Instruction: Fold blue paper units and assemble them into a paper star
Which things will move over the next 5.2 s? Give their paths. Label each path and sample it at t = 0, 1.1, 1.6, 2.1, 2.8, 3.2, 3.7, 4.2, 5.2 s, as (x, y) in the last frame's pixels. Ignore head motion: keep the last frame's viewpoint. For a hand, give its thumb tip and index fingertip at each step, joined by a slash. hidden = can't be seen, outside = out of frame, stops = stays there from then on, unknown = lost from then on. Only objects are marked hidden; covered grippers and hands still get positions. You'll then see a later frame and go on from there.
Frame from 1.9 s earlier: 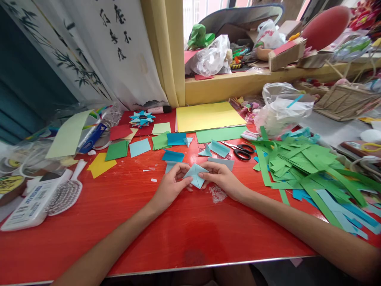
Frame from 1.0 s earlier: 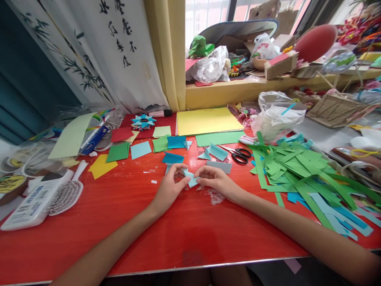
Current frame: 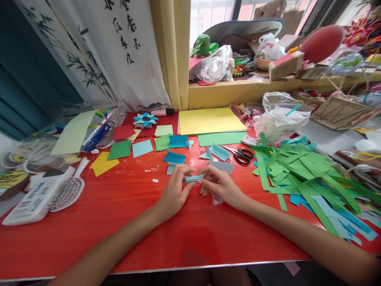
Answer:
light blue folded paper unit: (193, 179) (193, 179) (193, 178) (194, 185) (194, 180) (195, 175) (193, 186) (195, 179) (194, 172)
left hand: (195, 181)/(197, 174) (191, 178)/(197, 174) (193, 179)/(195, 172) (194, 179)/(198, 182) (195, 180)/(193, 184) (194, 178)/(192, 183) (196, 179)/(193, 191) (193, 178)/(193, 187) (190, 173)/(193, 168)
right hand: (200, 181)/(198, 176) (202, 175)/(204, 178) (202, 177)/(201, 180) (199, 181)/(201, 185) (198, 181)/(202, 188) (200, 176)/(203, 182) (199, 185)/(204, 190) (200, 177)/(201, 184) (203, 172)/(203, 169)

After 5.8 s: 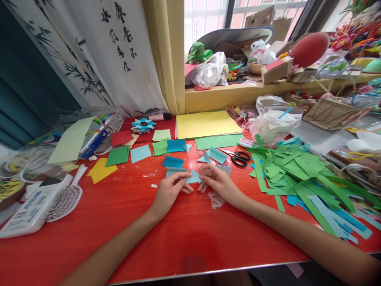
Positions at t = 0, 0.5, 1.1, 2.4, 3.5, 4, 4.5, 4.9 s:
light blue folded paper unit: (194, 177) (194, 177) (194, 179) (194, 180) (196, 180) (194, 178) (193, 184) (196, 185)
left hand: (187, 178)/(192, 175) (187, 179)/(192, 175) (191, 181)/(194, 182) (193, 184)/(190, 175) (195, 185)/(190, 190) (193, 183)/(188, 189) (190, 180)/(188, 186) (195, 189)/(199, 173)
right hand: (202, 176)/(200, 173) (202, 176)/(200, 176) (199, 179)/(200, 179) (197, 180)/(200, 183) (200, 177)/(203, 183) (198, 180)/(201, 186) (197, 185)/(197, 191) (199, 182)/(198, 189)

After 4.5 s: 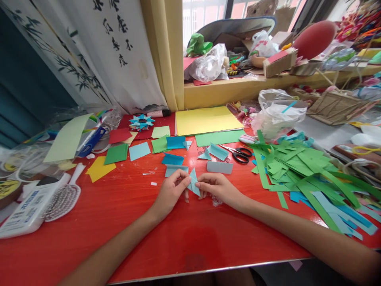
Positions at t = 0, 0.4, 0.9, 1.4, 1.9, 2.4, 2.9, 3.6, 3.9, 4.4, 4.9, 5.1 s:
light blue folded paper unit: (193, 182) (197, 183) (190, 177) (191, 176) (191, 178) (196, 194) (195, 182) (198, 163) stops
light blue creased paper square: (175, 171) (175, 171) (175, 171) (175, 171) (175, 171) (175, 171) (175, 171) (179, 172) (179, 169) (195, 186) (197, 189) (199, 189)
left hand: (191, 177)/(189, 184) (196, 186)/(200, 170) (191, 179)/(195, 172) (193, 177)/(195, 181) (188, 175)/(191, 175) (194, 185)/(191, 197) (192, 179)/(190, 191) (175, 168)/(178, 159) (173, 165)/(175, 165) (191, 180)/(191, 181) (187, 180)/(188, 178) (186, 183)/(189, 181)
right hand: (198, 183)/(198, 189) (200, 179)/(199, 186) (200, 175)/(195, 179) (198, 179)/(190, 182) (200, 177)/(200, 189) (195, 193)/(201, 200) (198, 183)/(201, 192) (212, 161)/(205, 160) (201, 178)/(194, 175) (199, 184)/(198, 190) (202, 177)/(192, 180) (203, 175)/(194, 177)

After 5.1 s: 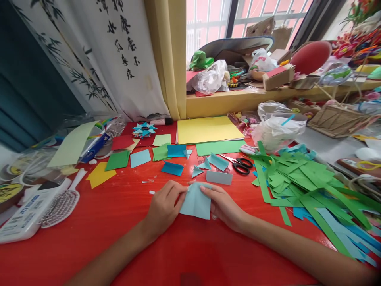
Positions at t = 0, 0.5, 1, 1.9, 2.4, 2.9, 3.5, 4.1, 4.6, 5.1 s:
light blue creased paper square: (197, 200) (199, 202) (200, 203) (202, 203) (200, 210) (204, 200) (200, 205) (200, 207) (200, 210) (196, 190)
left hand: (184, 193)/(187, 191) (187, 205)/(196, 202) (188, 206)/(198, 201) (193, 198)/(196, 201) (192, 195)/(194, 191) (194, 198)/(195, 190) (193, 193)/(192, 199) (190, 190)/(190, 198) (190, 188)/(190, 199) (182, 181)/(182, 190)
right hand: (201, 186)/(193, 188) (202, 185)/(196, 192) (201, 185)/(195, 193) (198, 192)/(192, 184) (196, 203)/(190, 181) (201, 193)/(196, 175) (198, 195)/(194, 178) (204, 193)/(193, 189) (203, 195)/(192, 194) (197, 196)/(196, 202)

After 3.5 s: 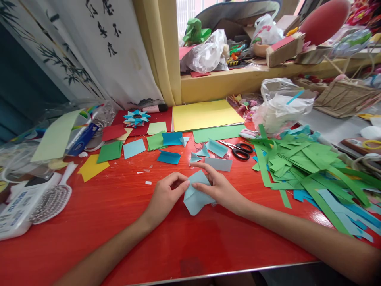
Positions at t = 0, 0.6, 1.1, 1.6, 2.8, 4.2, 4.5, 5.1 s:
light blue creased paper square: (198, 193) (198, 195) (198, 198) (194, 178) (197, 166) (191, 175) (187, 168) (196, 184)
left hand: (190, 181)/(190, 187) (188, 179)/(188, 187) (188, 177)/(187, 188) (178, 169)/(179, 179) (189, 183)/(192, 180) (188, 181)/(188, 181) (187, 180)/(185, 171) (185, 177)/(185, 181)
right hand: (196, 183)/(191, 166) (202, 181)/(190, 177) (201, 182)/(189, 182) (194, 184)/(194, 190) (200, 173)/(202, 183) (192, 188)/(193, 198) (198, 175)/(199, 180) (200, 173)/(202, 180)

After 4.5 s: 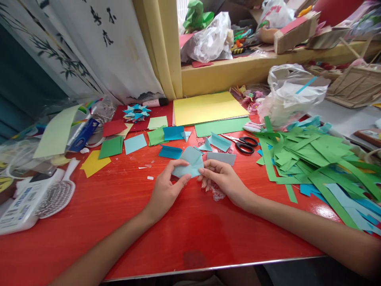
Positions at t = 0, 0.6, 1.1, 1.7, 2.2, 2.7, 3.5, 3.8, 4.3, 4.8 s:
light blue creased paper square: (189, 163) (198, 179) (198, 187) (200, 174) (198, 172) (193, 168) (190, 162) (190, 166) stops
left hand: (189, 175)/(186, 166) (187, 172)/(187, 176) (193, 177)/(191, 182) (181, 165)/(181, 171) (185, 168)/(185, 168) (188, 174)/(187, 170) (188, 171)/(185, 176) (189, 173)/(186, 178) (190, 175)/(188, 179) (190, 176)/(187, 179)
right hand: (200, 169)/(201, 174) (202, 167)/(204, 175) (198, 173)/(201, 181) (206, 161)/(210, 170) (203, 164)/(200, 168) (200, 170)/(193, 160) (198, 172)/(194, 181) (198, 173)/(196, 185) (196, 176)/(195, 185) (196, 177)/(195, 186)

